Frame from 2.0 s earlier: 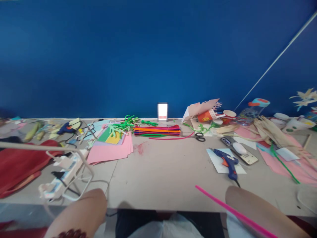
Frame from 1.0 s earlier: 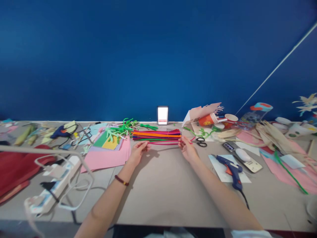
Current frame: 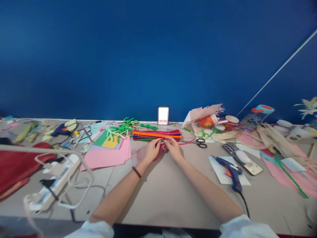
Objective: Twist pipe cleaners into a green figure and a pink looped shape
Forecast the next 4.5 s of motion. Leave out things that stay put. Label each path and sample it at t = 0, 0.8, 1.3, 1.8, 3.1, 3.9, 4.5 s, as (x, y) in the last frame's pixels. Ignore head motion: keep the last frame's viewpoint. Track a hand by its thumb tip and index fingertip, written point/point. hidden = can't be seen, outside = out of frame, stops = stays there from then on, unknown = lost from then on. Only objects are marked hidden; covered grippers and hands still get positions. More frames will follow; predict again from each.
pink pipe cleaner: (158, 157) (159, 160) (159, 162) (158, 163) (160, 164) stops

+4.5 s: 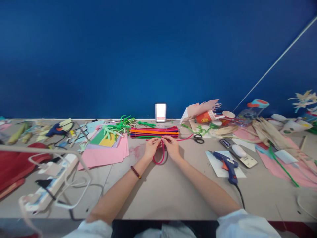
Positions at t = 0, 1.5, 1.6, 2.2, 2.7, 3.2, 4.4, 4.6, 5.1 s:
pink pipe cleaner: (160, 162) (159, 155) (159, 154) (167, 137) (168, 135) (169, 134) (185, 149) (181, 153) (181, 155)
right hand: (163, 139)/(162, 137) (164, 135)/(166, 136) (165, 134)/(166, 136) (173, 128)/(174, 129) (176, 126)/(177, 127) (178, 125)/(179, 126) (170, 133)/(172, 134) (164, 140)/(164, 141) (166, 141)/(166, 142)

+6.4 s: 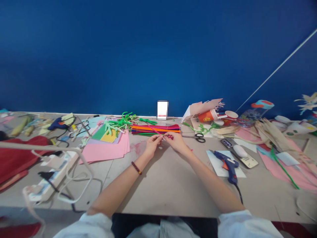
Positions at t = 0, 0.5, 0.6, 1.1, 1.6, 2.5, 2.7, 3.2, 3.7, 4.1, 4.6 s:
pink pipe cleaner: (179, 143) (179, 144) (179, 144) (179, 144) (183, 144) (178, 151) (178, 151) (180, 151) (184, 149) (180, 146) (176, 151)
pink pipe cleaner: (164, 136) (163, 135) (163, 135) (163, 135) (166, 135) (168, 140) (167, 140) (163, 140) (158, 139) (166, 146) (164, 153)
left hand: (163, 136)/(163, 137) (165, 138)/(164, 138) (165, 138)/(164, 137) (165, 137)/(164, 137) (163, 136)/(163, 136) (163, 137)/(160, 137) (163, 137)/(160, 138) (152, 130)/(151, 131) (143, 125)/(144, 126) (162, 131)/(162, 132) (162, 138)/(163, 138)
right hand: (165, 137)/(163, 137) (166, 137)/(165, 138) (166, 137)/(165, 138) (166, 137)/(166, 138) (168, 135)/(169, 137) (164, 135)/(166, 137) (164, 136)/(165, 137) (164, 141)/(164, 140) (170, 140)/(168, 144) (171, 128)/(172, 129) (165, 133)/(168, 133)

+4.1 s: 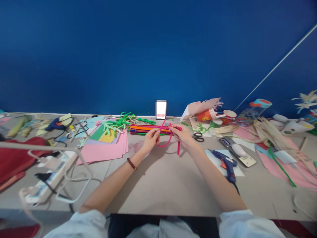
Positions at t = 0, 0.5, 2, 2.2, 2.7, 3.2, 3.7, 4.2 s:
pink pipe cleaner: (179, 145) (175, 151) (172, 152) (172, 152) (173, 152) stops
pink pipe cleaner: (165, 145) (163, 153) (162, 156) (159, 156) (157, 158) (156, 159) stops
left hand: (161, 131)/(161, 132) (161, 138)/(162, 138) (161, 138)/(163, 140) (161, 138)/(163, 138) (163, 140)/(164, 140) (162, 139)/(163, 141) (162, 139)/(163, 141) (161, 138)/(160, 146)
right hand: (170, 128)/(171, 129) (164, 133)/(167, 133) (164, 132)/(165, 134) (164, 132)/(165, 133) (164, 133)/(165, 133) (164, 135)/(162, 132) (163, 136)/(162, 134) (162, 136)/(162, 136)

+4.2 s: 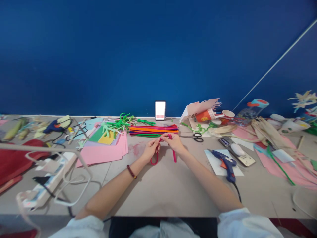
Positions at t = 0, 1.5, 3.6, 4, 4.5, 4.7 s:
pink pipe cleaner: (174, 153) (178, 146) (184, 142) (184, 142) (186, 140) (187, 140)
pink pipe cleaner: (156, 161) (165, 141) (169, 136) (169, 135) (171, 134) (172, 135)
left hand: (161, 139)/(160, 147) (166, 143)/(165, 149) (164, 143)/(163, 148) (164, 144)/(163, 147) (166, 147)/(166, 148) (166, 146)/(168, 150)
right hand: (162, 137)/(162, 137) (171, 127)/(172, 129) (177, 123)/(179, 126) (177, 123)/(179, 126) (179, 122)/(181, 125) (179, 122)/(181, 124)

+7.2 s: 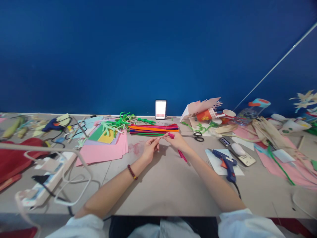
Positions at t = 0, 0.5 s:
pink pipe cleaner: (176, 145) (171, 150)
left hand: (160, 138)/(161, 140) (172, 151)/(171, 151)
right hand: (164, 136)/(164, 138) (167, 128)/(162, 135)

